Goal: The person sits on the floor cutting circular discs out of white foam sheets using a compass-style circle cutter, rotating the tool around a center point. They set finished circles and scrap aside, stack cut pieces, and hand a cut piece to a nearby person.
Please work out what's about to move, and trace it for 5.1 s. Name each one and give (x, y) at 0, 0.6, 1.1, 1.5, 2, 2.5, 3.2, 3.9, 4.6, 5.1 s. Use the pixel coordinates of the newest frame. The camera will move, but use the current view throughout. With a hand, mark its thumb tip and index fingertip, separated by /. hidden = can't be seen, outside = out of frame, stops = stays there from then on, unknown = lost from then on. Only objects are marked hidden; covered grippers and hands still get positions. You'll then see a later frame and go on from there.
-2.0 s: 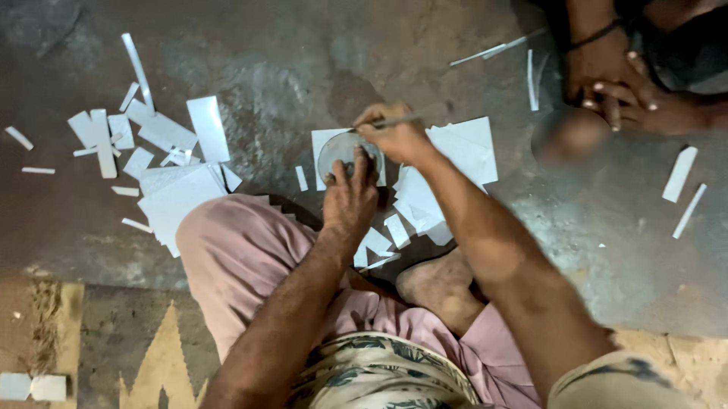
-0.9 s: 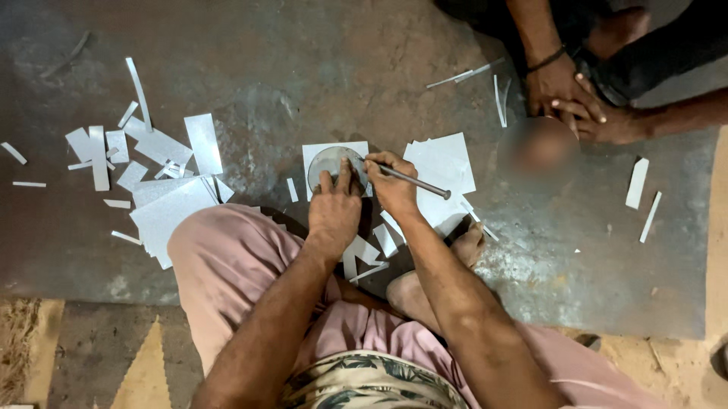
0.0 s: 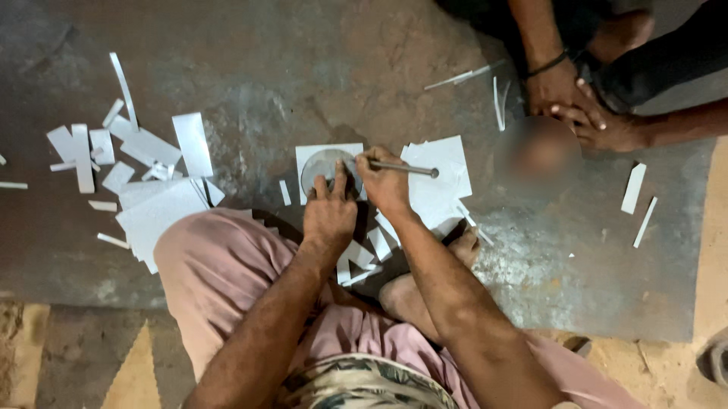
long metal scribing nail: (400, 167) (405, 167) (371, 159) (360, 156) (351, 149) (335, 152) (325, 129) (396, 181) (411, 207) (478, 188)
grey notched disc template: (330, 174) (330, 174) (330, 174) (330, 174) (330, 174) (330, 174) (330, 174) (334, 172) (368, 211) (436, 183)
white rectangular sheet: (331, 174) (331, 174) (331, 174) (331, 174) (331, 174) (331, 174) (331, 174) (331, 174) (358, 205) (428, 203)
left hand: (346, 209)/(345, 185) (350, 208)/(348, 181) (353, 211)/(350, 194) (351, 212)/(348, 196) (352, 213)/(350, 190) (352, 212)/(349, 189) (350, 211)/(346, 178) (334, 208)/(336, 175) (334, 198)/(333, 178) (140, 191)/(118, 171)
right hand: (361, 158)/(363, 162) (355, 152)/(355, 152) (325, 162)/(326, 156) (322, 160)/(324, 157) (317, 159)/(322, 157) (302, 168)/(302, 166) (303, 172)/(305, 168) (373, 187)/(373, 193) (389, 217)/(390, 203) (456, 197)/(452, 207)

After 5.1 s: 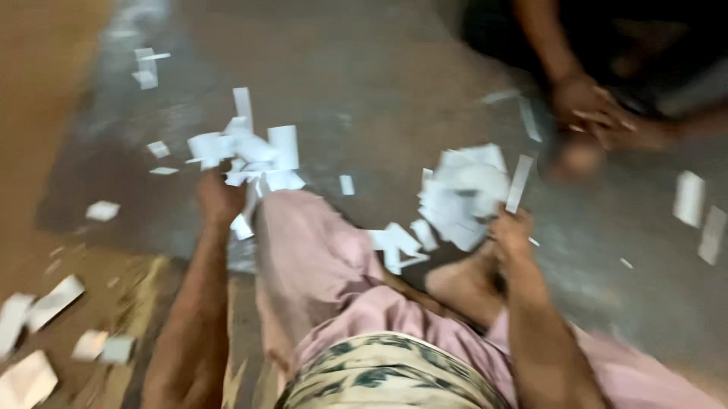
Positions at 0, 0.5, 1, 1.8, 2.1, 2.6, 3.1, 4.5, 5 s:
long metal scribing nail: (518, 187) (532, 195) (481, 164) (439, 195) (430, 205) (422, 181) (394, 159) stops
grey notched disc template: (478, 187) (499, 186) (427, 172) (417, 217) (408, 214) (402, 193) (382, 173) (384, 179) (386, 178)
white rectangular sheet: (249, 196) (241, 196) (300, 175) (418, 217) (409, 213) (402, 193) (381, 171) (384, 177) (384, 178)
left hand: (246, 176)/(234, 161) (241, 217)/(206, 186) (271, 175)/(278, 168) (393, 254)/(391, 192) (383, 242)/(383, 190) (381, 223)/(378, 172) (365, 199)/(361, 158) (366, 202)/(364, 166) (383, 189)/(384, 175)
right hand: (496, 196)/(494, 207) (511, 201)/(510, 206) (456, 193)/(462, 187) (438, 223)/(451, 203) (424, 245)/(443, 201) (415, 228)/(433, 182) (395, 198)/(403, 159) (402, 192)/(408, 161) (403, 189)/(410, 165)

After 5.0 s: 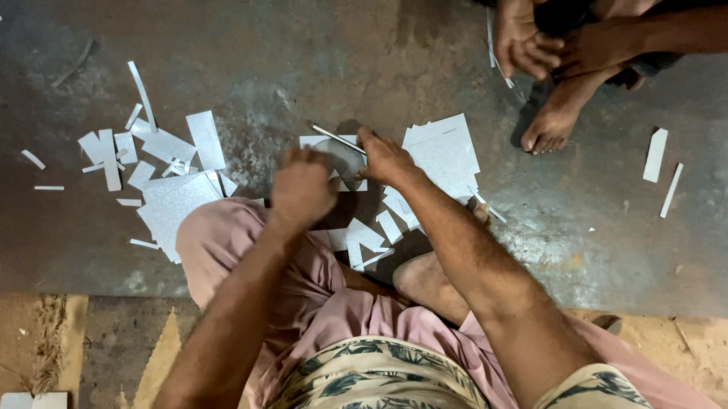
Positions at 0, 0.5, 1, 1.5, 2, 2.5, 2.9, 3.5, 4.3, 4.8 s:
long metal scribing nail: (342, 141) (399, 105) (315, 142) (301, 144) (361, 106) (401, 219) (405, 205) (367, 245) (378, 243) (341, 214)
left hand: (333, 183)/(334, 165) (357, 190)/(354, 162) (364, 195)/(361, 181) (363, 194)/(356, 170) (357, 195)/(355, 164) (350, 189)/(352, 165) (333, 170)/(336, 171) (324, 170)/(345, 166) (321, 176)/(350, 169) (330, 174)/(348, 169)
right hand: (359, 174)/(363, 144) (375, 93)/(378, 104) (310, 177)/(304, 176) (310, 172)/(305, 174) (334, 132)/(331, 127) (369, 202)/(369, 193) (384, 179)/(375, 180) (353, 229)/(358, 233) (356, 228)/(363, 234) (323, 212)/(328, 214)

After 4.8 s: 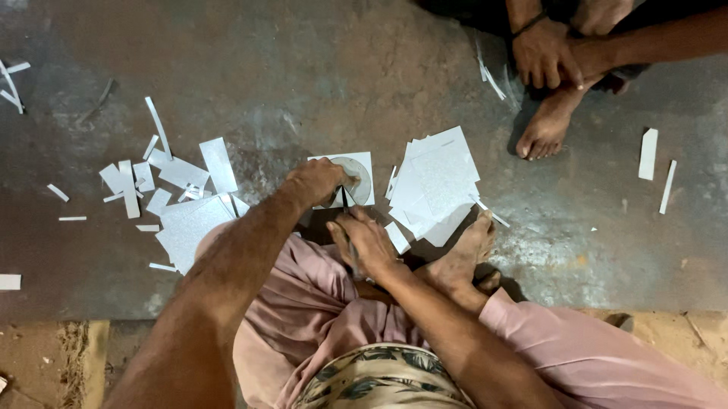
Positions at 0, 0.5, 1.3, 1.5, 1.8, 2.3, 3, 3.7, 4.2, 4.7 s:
long metal scribing nail: (350, 227) (365, 274) (318, 170) (309, 159) (365, 121) (386, 219) (434, 178) (422, 155) (490, 196) (503, 245)
grey notched disc template: (345, 180) (345, 180) (345, 180) (345, 180) (345, 180) (345, 180) (345, 180) (376, 189) (412, 241) (416, 277)
white rectangular sheet: (341, 180) (341, 180) (341, 180) (341, 180) (341, 180) (341, 180) (341, 180) (373, 187) (411, 247) (413, 285)
left hand: (337, 190)/(353, 185) (335, 193)/(357, 182) (370, 214)/(367, 203) (369, 218)/(363, 200) (364, 208)/(360, 181) (354, 208)/(356, 176) (331, 192)/(313, 163) (346, 193)/(341, 180) (360, 245)/(353, 243) (359, 282)/(357, 267)
right hand: (333, 226)/(338, 227) (357, 270)/(353, 267) (321, 199)/(317, 198) (317, 194)/(315, 193) (339, 150)/(337, 148) (378, 217)/(376, 209) (401, 159)/(391, 173) (404, 178)/(406, 174) (458, 241)/(463, 226) (469, 285)/(477, 253)

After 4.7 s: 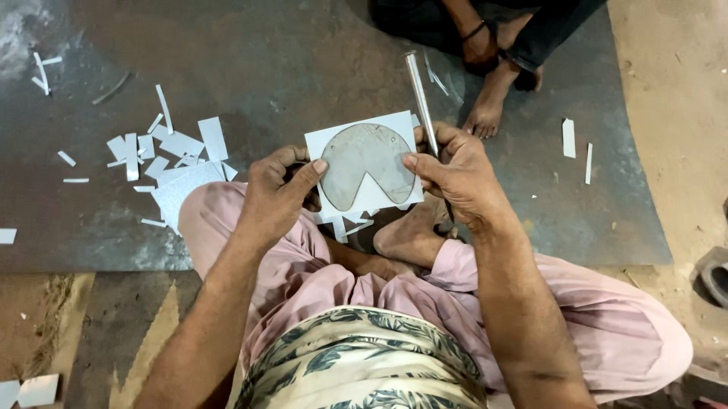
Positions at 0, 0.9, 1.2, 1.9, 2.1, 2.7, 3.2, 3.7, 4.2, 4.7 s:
long metal scribing nail: (427, 125) (422, 128) (420, 130) (416, 135) (411, 135) (389, 131) (383, 127) (384, 115) (372, 154) (371, 171)
grey notched disc template: (367, 162) (364, 165) (364, 167) (363, 172) (360, 173) (345, 167) (345, 161) (330, 147) (320, 169) (319, 164)
white rectangular sheet: (364, 164) (362, 166) (362, 167) (359, 169) (357, 171) (342, 165) (342, 157) (327, 143) (318, 166) (317, 160)
left hand: (322, 164)/(323, 163) (325, 176)/(325, 166) (325, 178)/(325, 166) (327, 184)/(326, 170) (325, 185)/(324, 171) (313, 177)/(311, 162) (317, 166)/(316, 153) (304, 151)/(302, 143) (297, 172)/(294, 167) (328, 180)/(329, 167)
right hand: (405, 159)/(412, 141) (402, 162)/(407, 143) (400, 164)/(404, 147) (396, 167)/(400, 148) (393, 168)/(398, 151) (374, 162)/(379, 150) (371, 156)/(377, 149) (372, 127)/(374, 140) (350, 143)/(349, 160) (348, 161)/(350, 168)

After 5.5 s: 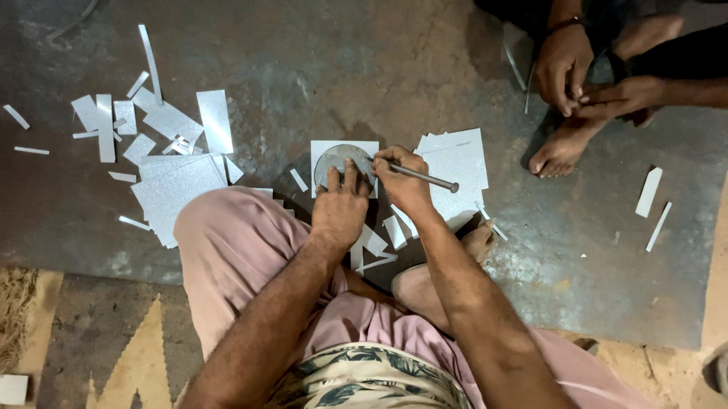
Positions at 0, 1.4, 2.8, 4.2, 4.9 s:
long metal scribing nail: (415, 175) (374, 148) (407, 147) (542, 170) (580, 180)
grey notched disc template: (345, 169) (345, 169) (371, 168) (416, 191) (416, 191)
white rectangular sheet: (345, 169) (345, 169) (375, 181) (473, 174) (477, 192)
white rectangular sheet: (177, 198) (177, 198) (177, 198) (134, 165) (449, 223)
left hand: (358, 205)/(360, 174) (362, 204)/(362, 173) (339, 199)/(345, 162) (87, 164)/(85, 147) (159, 137)/(123, 77)
right hand: (378, 160)/(377, 158) (338, 151)/(341, 149) (388, 169)/(397, 166) (510, 182)/(516, 180) (520, 200)/(533, 199)

